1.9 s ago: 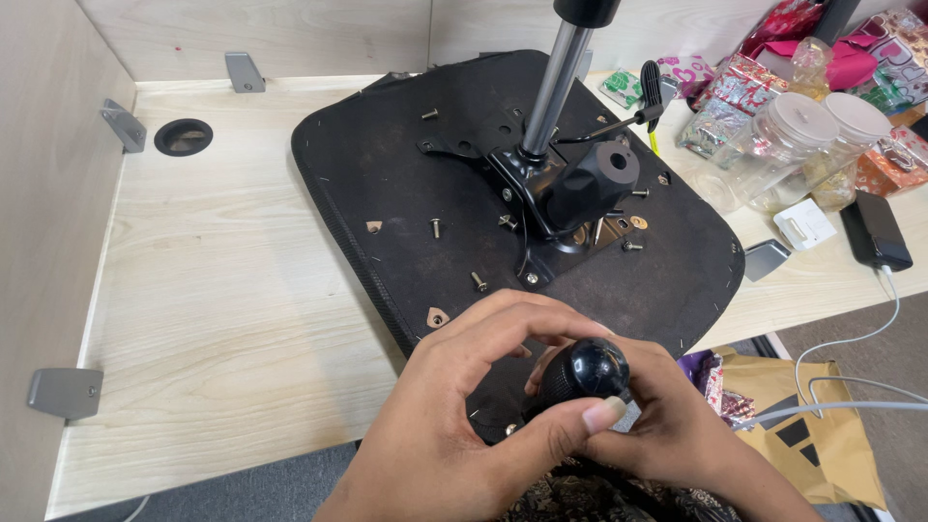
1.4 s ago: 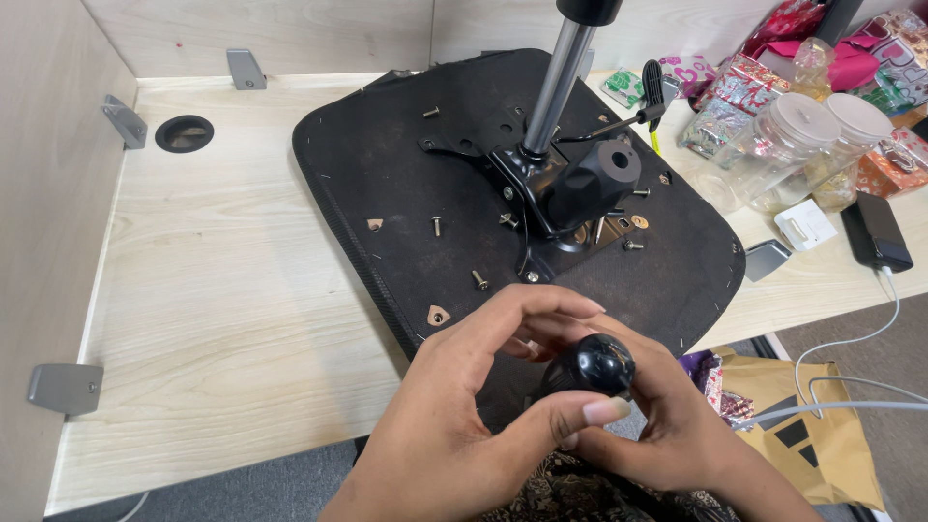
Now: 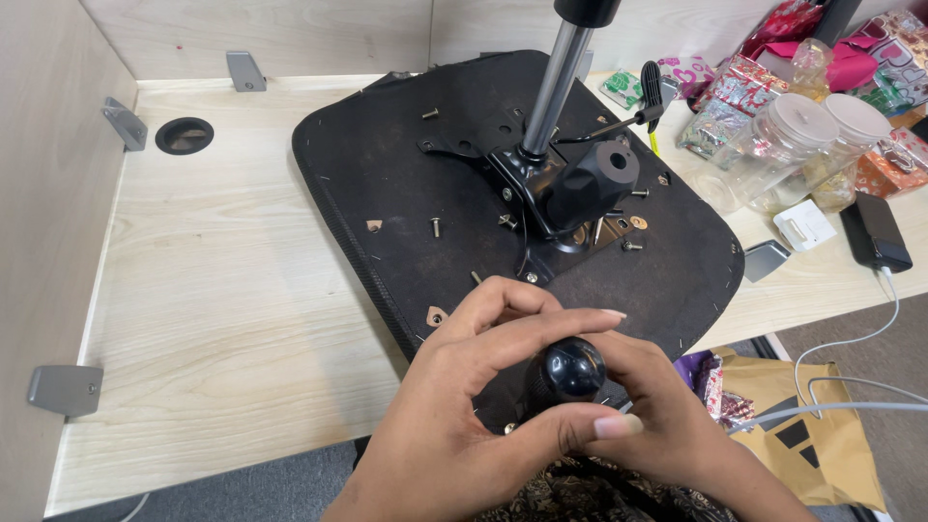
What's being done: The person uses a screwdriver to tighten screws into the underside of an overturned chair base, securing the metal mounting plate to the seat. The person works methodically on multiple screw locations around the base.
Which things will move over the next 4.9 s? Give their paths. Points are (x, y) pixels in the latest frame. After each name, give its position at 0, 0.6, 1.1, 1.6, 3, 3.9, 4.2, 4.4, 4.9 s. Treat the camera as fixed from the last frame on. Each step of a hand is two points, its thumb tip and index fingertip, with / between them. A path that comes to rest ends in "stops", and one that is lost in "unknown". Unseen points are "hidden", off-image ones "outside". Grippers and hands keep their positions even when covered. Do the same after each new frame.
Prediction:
black-handled screwdriver: (566, 374) (575, 363) (593, 375) (578, 375) (573, 352) (588, 363) (589, 370) (586, 368) (579, 367)
left hand: (617, 434)/(612, 331) (600, 409)/(591, 335) (629, 420)/(603, 321) (623, 434)/(619, 321) (617, 405)/(588, 312) (631, 410)/(609, 314) (641, 439)/(621, 336) (638, 421)/(618, 327) (632, 415)/(612, 323)
right hand: (572, 430)/(564, 359) (565, 430)/(556, 381) (566, 436)/(569, 335) (566, 420)/(565, 354) (572, 415)/(561, 370) (564, 424)/(558, 376) (571, 432)/(554, 383) (566, 433)/(552, 380) (559, 429)/(547, 379)

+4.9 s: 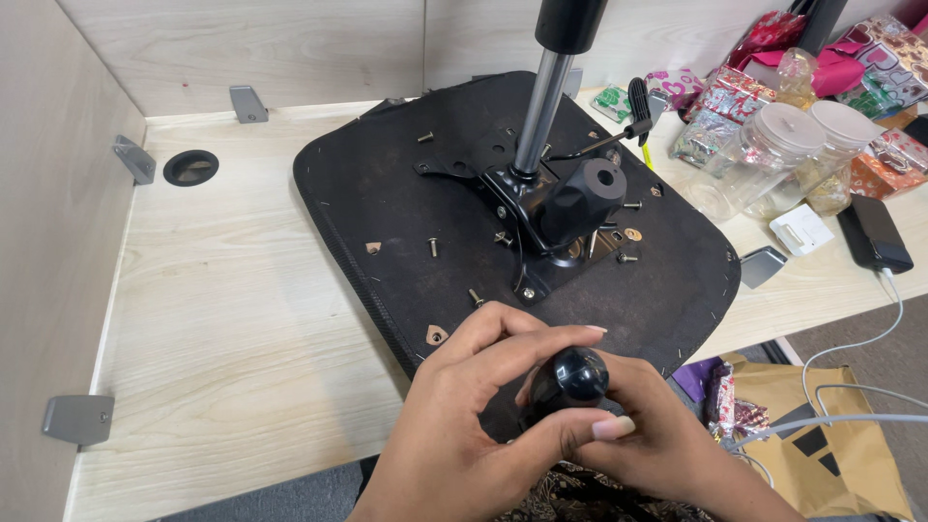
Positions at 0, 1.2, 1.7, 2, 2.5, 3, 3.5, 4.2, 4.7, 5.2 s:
black-handled screwdriver: (568, 383) (560, 370) (564, 382) (572, 376) (577, 393) (579, 403) (580, 390) (573, 399) (579, 393) (575, 388)
left hand: (615, 429)/(595, 340) (593, 414)/(565, 328) (614, 433)/(589, 344) (606, 414)/(570, 341) (606, 434)/(590, 330) (621, 465)/(611, 366) (620, 468)/(607, 339) (616, 463)/(608, 348) (600, 444)/(594, 367) (602, 424)/(580, 370)
right hand: (555, 445)/(541, 396) (563, 441)/(542, 382) (564, 446)/(560, 383) (572, 443)/(545, 396) (577, 453)/(569, 350) (569, 440)/(565, 396) (552, 451)/(541, 402) (569, 445)/(554, 400) (562, 452)/(545, 404) (561, 447)/(538, 407)

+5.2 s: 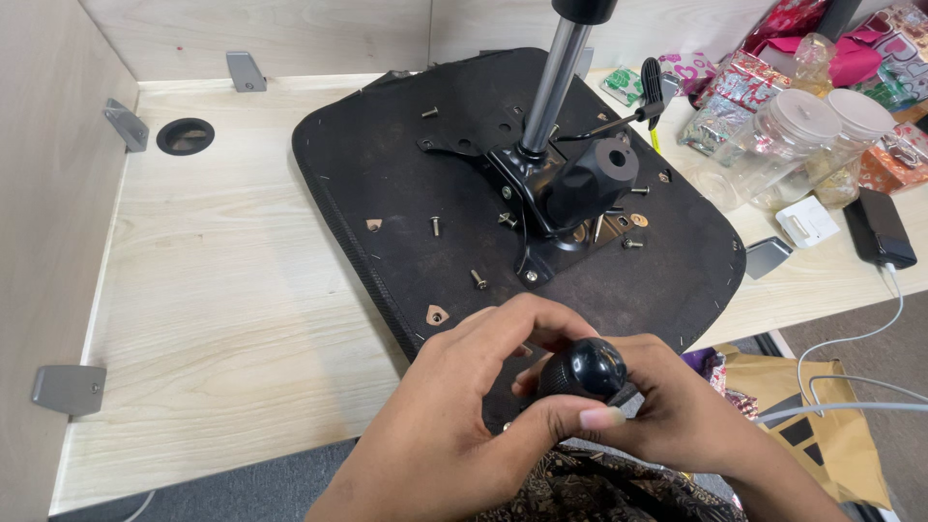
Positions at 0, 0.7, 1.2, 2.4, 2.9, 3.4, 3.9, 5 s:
black-handled screwdriver: (583, 373) (581, 373) (576, 375) (568, 353) (587, 376) (590, 376) (600, 358) (586, 367)
left hand: (615, 411)/(590, 355) (624, 425)/(589, 340) (626, 452)/(601, 343) (672, 367)/(619, 348) (659, 351)/(632, 376) (672, 372)/(641, 411) (623, 385)/(565, 363) (617, 420)/(622, 344)
right hand: (564, 432)/(541, 391) (565, 436)/(540, 391) (548, 428)/(540, 392) (561, 417)/(548, 374) (568, 407)/(570, 379) (591, 423)/(592, 390) (592, 420)/(601, 399) (568, 426)/(555, 397)

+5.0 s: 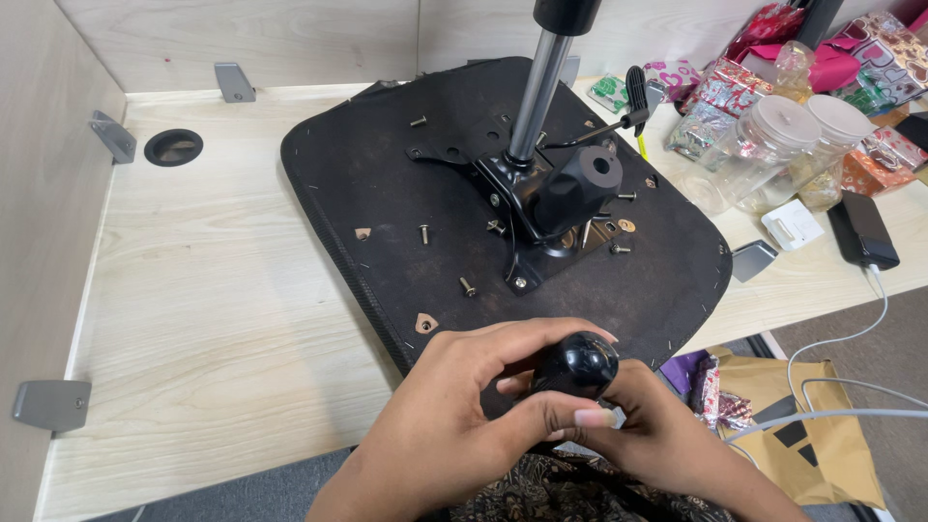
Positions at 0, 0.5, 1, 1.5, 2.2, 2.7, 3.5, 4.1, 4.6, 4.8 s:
black-handled screwdriver: (574, 368) (567, 385) (570, 389) (583, 408) (571, 441) (599, 439) (588, 415) (578, 407) (589, 459) (579, 421)
left hand: (601, 418)/(606, 344) (576, 436)/(614, 363) (647, 426)/(550, 330) (624, 457)/(580, 398) (635, 502)/(567, 366) (637, 485)/(590, 408) (639, 476)/(605, 374) (608, 463)/(566, 387) (631, 512)/(647, 422) (630, 501)/(611, 375)
right hand: (558, 428)/(546, 400) (550, 431)/(545, 425) (559, 446)/(554, 433) (557, 450)/(536, 398) (546, 468)/(523, 425) (585, 481)/(562, 438) (557, 466)/(551, 431) (552, 465)/(534, 396) (568, 471)/(555, 434) (551, 455)/(545, 433)

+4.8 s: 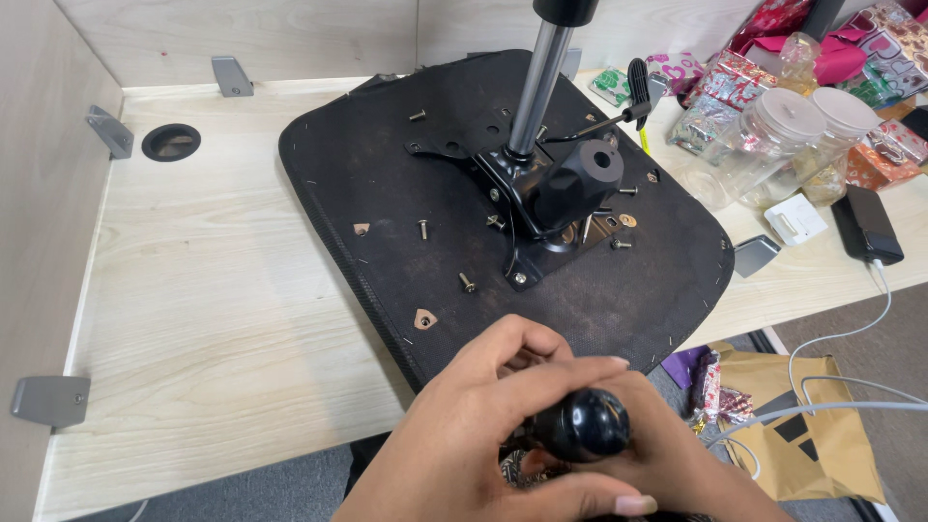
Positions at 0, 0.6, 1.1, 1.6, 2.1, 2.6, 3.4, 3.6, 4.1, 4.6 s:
black-handled screwdriver: (579, 425) (590, 410) (588, 422) (574, 398) (590, 429) (587, 423) (586, 433) (587, 437) (586, 428) (592, 441)
left hand: (630, 510)/(612, 380) (620, 469)/(607, 384) (645, 513)/(621, 387) (608, 452)/(568, 368) (644, 499)/(624, 396) (619, 484)/(598, 392) (622, 498)/(613, 377) (620, 506)/(608, 382) (636, 504)/(614, 401) (621, 511)/(612, 423)
right hand: (551, 459)/(544, 436) (550, 444)/(535, 398) (569, 452)/(564, 441) (550, 448)/(538, 414) (545, 448)/(535, 386) (575, 461)/(562, 414) (558, 459)/(547, 417) (583, 485)/(552, 428) (578, 467)/(571, 393) (584, 472)/(562, 413)

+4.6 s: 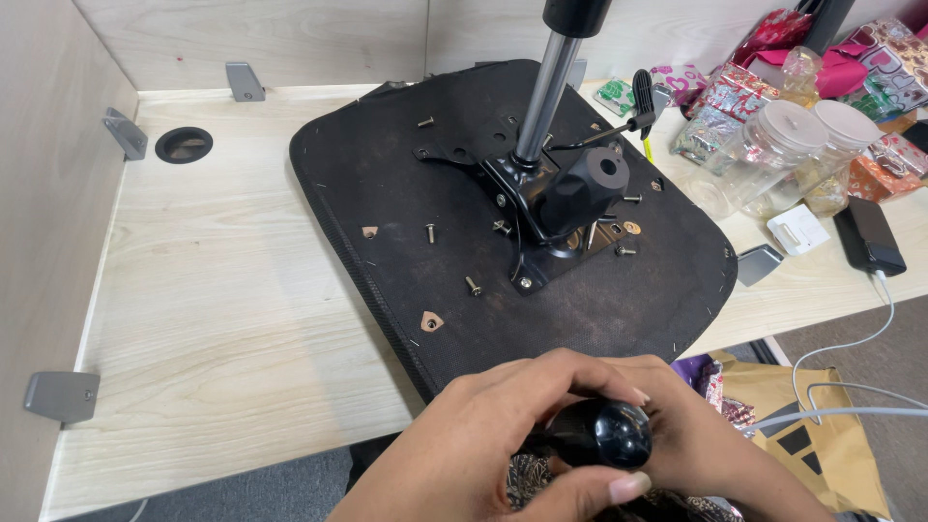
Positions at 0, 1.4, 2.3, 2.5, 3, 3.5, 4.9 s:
black-handled screwdriver: (597, 434) (587, 425) (581, 433) (578, 426) (578, 421) (579, 391) (588, 420)
left hand: (630, 494)/(619, 413) (618, 491)/(632, 391) (643, 495)/(627, 418) (632, 506)/(623, 392) (631, 488)/(643, 370) (606, 443)/(588, 343) (639, 486)/(613, 369)
right hand: (588, 467)/(566, 409) (590, 453)/(580, 379) (560, 464)/(547, 413) (558, 460)/(532, 382) (550, 450)/(540, 387) (580, 445)/(570, 378) (550, 461)/(545, 433)

